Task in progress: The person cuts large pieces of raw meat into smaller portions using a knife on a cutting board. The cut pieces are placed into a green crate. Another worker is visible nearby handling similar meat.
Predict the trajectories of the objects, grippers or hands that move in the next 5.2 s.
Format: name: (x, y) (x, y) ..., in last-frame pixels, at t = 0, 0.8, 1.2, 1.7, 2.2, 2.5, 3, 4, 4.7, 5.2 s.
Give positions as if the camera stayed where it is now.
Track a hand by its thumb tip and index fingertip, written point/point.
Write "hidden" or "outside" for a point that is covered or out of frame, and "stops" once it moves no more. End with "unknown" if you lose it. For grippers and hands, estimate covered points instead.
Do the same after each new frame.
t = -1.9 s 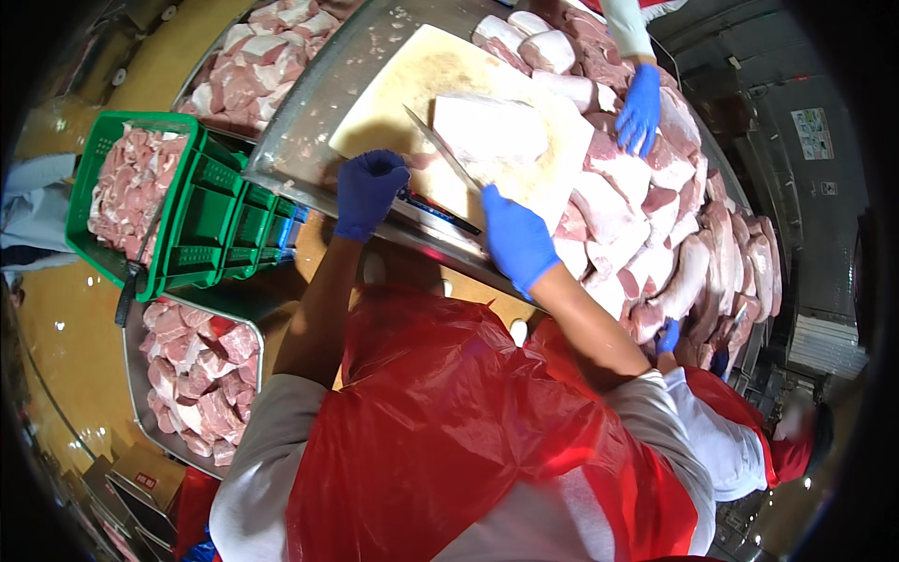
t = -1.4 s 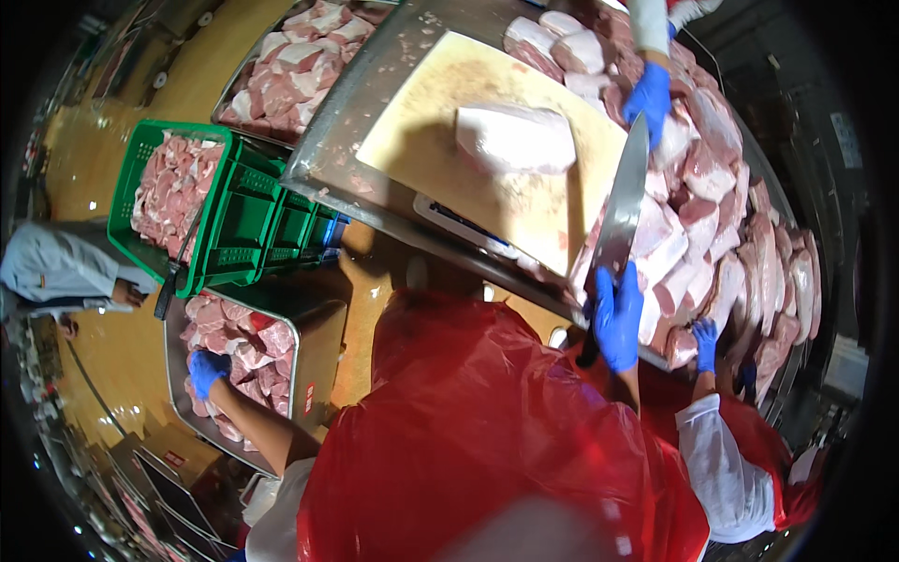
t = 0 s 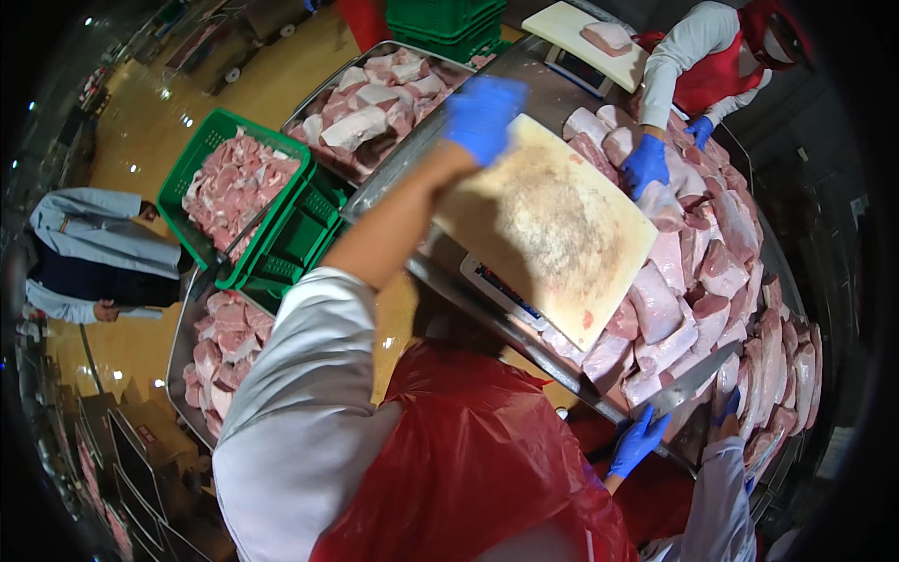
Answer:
large butcher knife: (683, 389) (631, 428) (653, 416) (660, 359) (640, 280) (621, 202) (537, 224) (621, 281) (586, 224) (512, 228)
fat-covered pork loin chunk: hidden (659, 327) (680, 284) (549, 230) (542, 228) stops
left hand: (515, 140)/(519, 104) (628, 319)/(680, 303) (685, 277)/(691, 254) (566, 205)/(549, 155) (459, 203)/(470, 178) (501, 230)/(519, 200) (495, 238)/(497, 227) (327, 273)/(331, 255) (523, 287)/(534, 263) (487, 309)/(494, 298)
right hand: (656, 404)/(660, 400) (599, 446)/(597, 452) (624, 437)/(622, 442) (631, 393)/(633, 395) (616, 314)/(619, 307) (609, 215)/(609, 203) (541, 276)/(549, 268) (592, 346)/(600, 329) (588, 271)/(594, 257) (547, 270)/(550, 257)

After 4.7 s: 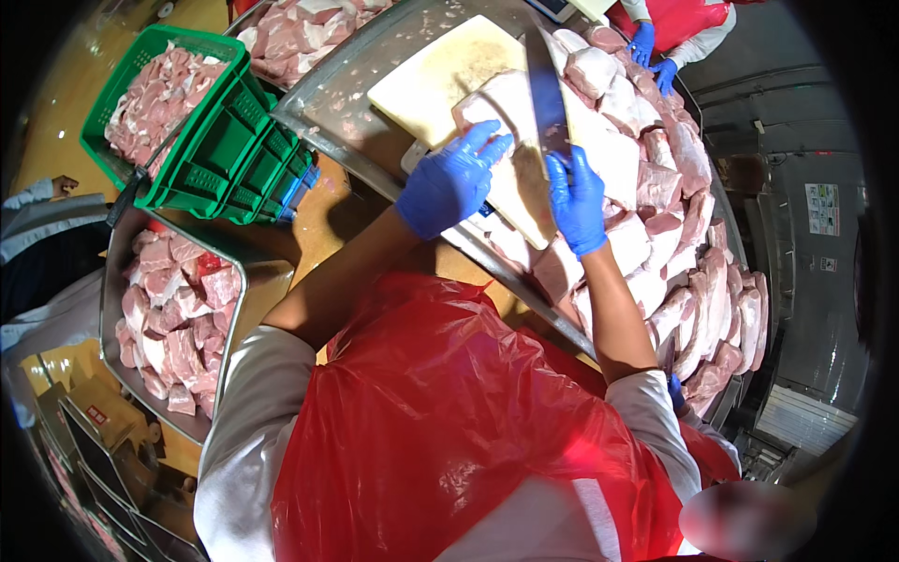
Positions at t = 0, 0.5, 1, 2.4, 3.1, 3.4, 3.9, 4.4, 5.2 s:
large butcher knife: (551, 115) (469, 114) (579, 97) (512, 136) (563, 206) (546, 168) (616, 247) (578, 205) (520, 133)
fat-covered pork loin chunk: (503, 115) (503, 114) (502, 109) (495, 102) (499, 100) (499, 100) (522, 118) (529, 122) (530, 131)
small pork trimming: hidden hidden hidden (458, 125) (273, 151) hidden hidden hidden hidden
left hand: (481, 171)/(494, 147) (437, 199)/(445, 188) (508, 148)/(512, 102) (462, 141)/(461, 134) (275, 166)/(274, 160) (371, 116)/(374, 77) (474, 123)/(535, 100) (491, 149)/(511, 123) (485, 154)/(490, 142)
right hand: (551, 162)/(557, 150) (505, 159)/(509, 146) (575, 148)/(583, 150) (546, 199)/(552, 186) (581, 258)/(584, 245) (541, 221)/(541, 210) (589, 285)/(596, 279) (561, 258)/(565, 253) (522, 197)/(534, 189)

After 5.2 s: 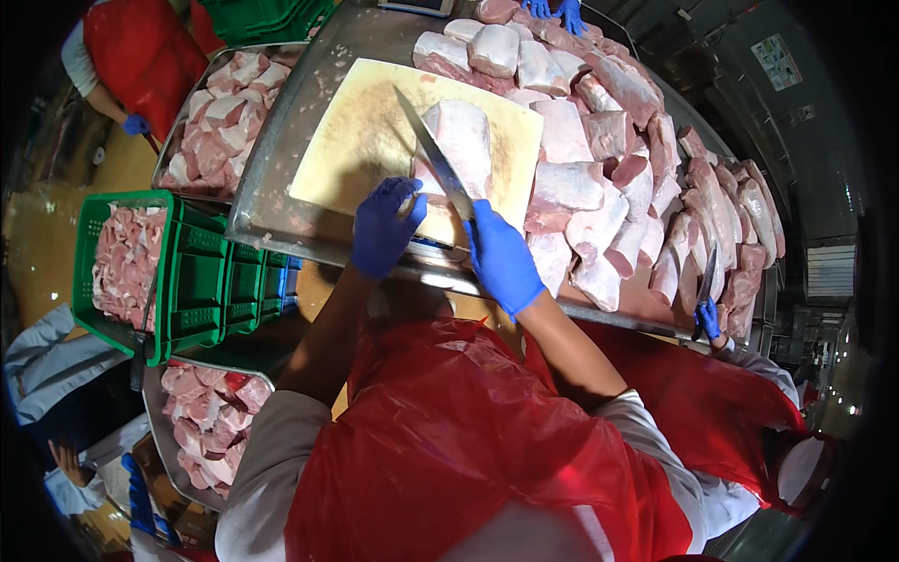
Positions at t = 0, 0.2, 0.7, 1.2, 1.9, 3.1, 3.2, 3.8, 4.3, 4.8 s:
large butcher knife: (440, 166) (409, 152) (500, 219) (444, 204) (559, 189) (565, 164) (588, 174) (637, 287) (639, 308) (623, 244)
fat-covered pork loin chunk: (455, 149) (455, 149) (455, 149) (455, 149) (455, 149) (386, 141) (307, 127) hidden hidden hidden
fat-covered pork loin chunk: (567, 187) (567, 187) (567, 187) (567, 187) hidden hidden hidden (559, 185) (560, 189) (415, 151)
left hand: (418, 200)/(417, 187) (416, 202)/(416, 195) (420, 204)/(410, 189) (418, 201)/(409, 202) (254, 269)/(241, 256) (411, 151)/(410, 100) (342, 129)/(328, 82) (567, 190)/(582, 144) (596, 189)/(597, 145) (399, 194)/(378, 183)
right hand: (469, 227)/(477, 213) (447, 214)/(452, 196) (545, 278)/(545, 258) (489, 244)/(486, 225) (558, 231)/(561, 228) (556, 209)/(556, 203) (576, 221)/(581, 210) (618, 307)/(617, 309) (624, 326)/(619, 328) (607, 270)/(606, 266)

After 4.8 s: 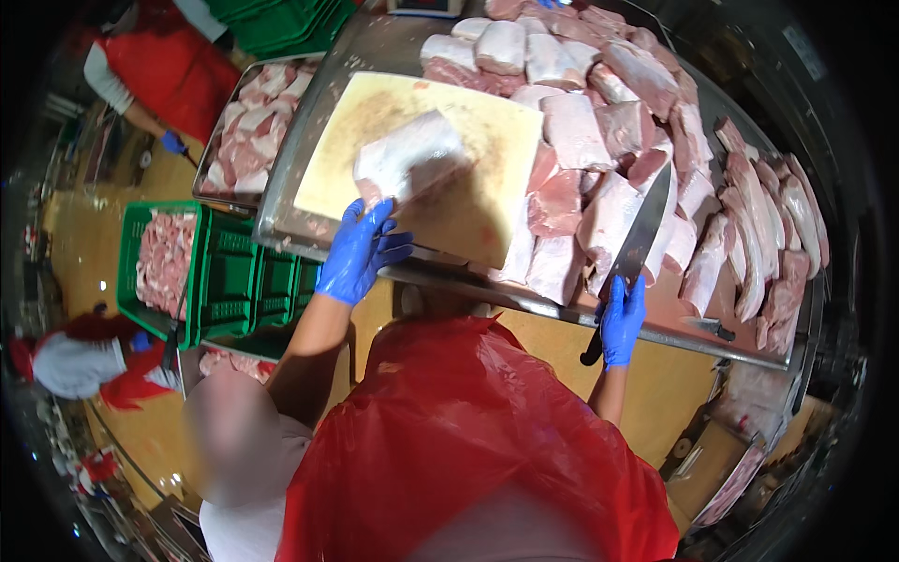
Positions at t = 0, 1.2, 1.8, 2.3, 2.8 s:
large butcher knife: (636, 250) (371, 172) (403, 193) (540, 214) (555, 140)
small pork trimming: hidden hidden (386, 207) (257, 291) hidden
left hand: (385, 201)/(374, 190) (395, 215)/(390, 216) (384, 225)/(376, 210) (263, 298)/(252, 294) (321, 212)/(302, 188)
right hand: (618, 278)/(618, 274) (416, 207)/(418, 193) (460, 236)/(454, 221) (572, 259)/(574, 248) (541, 187)/(550, 176)

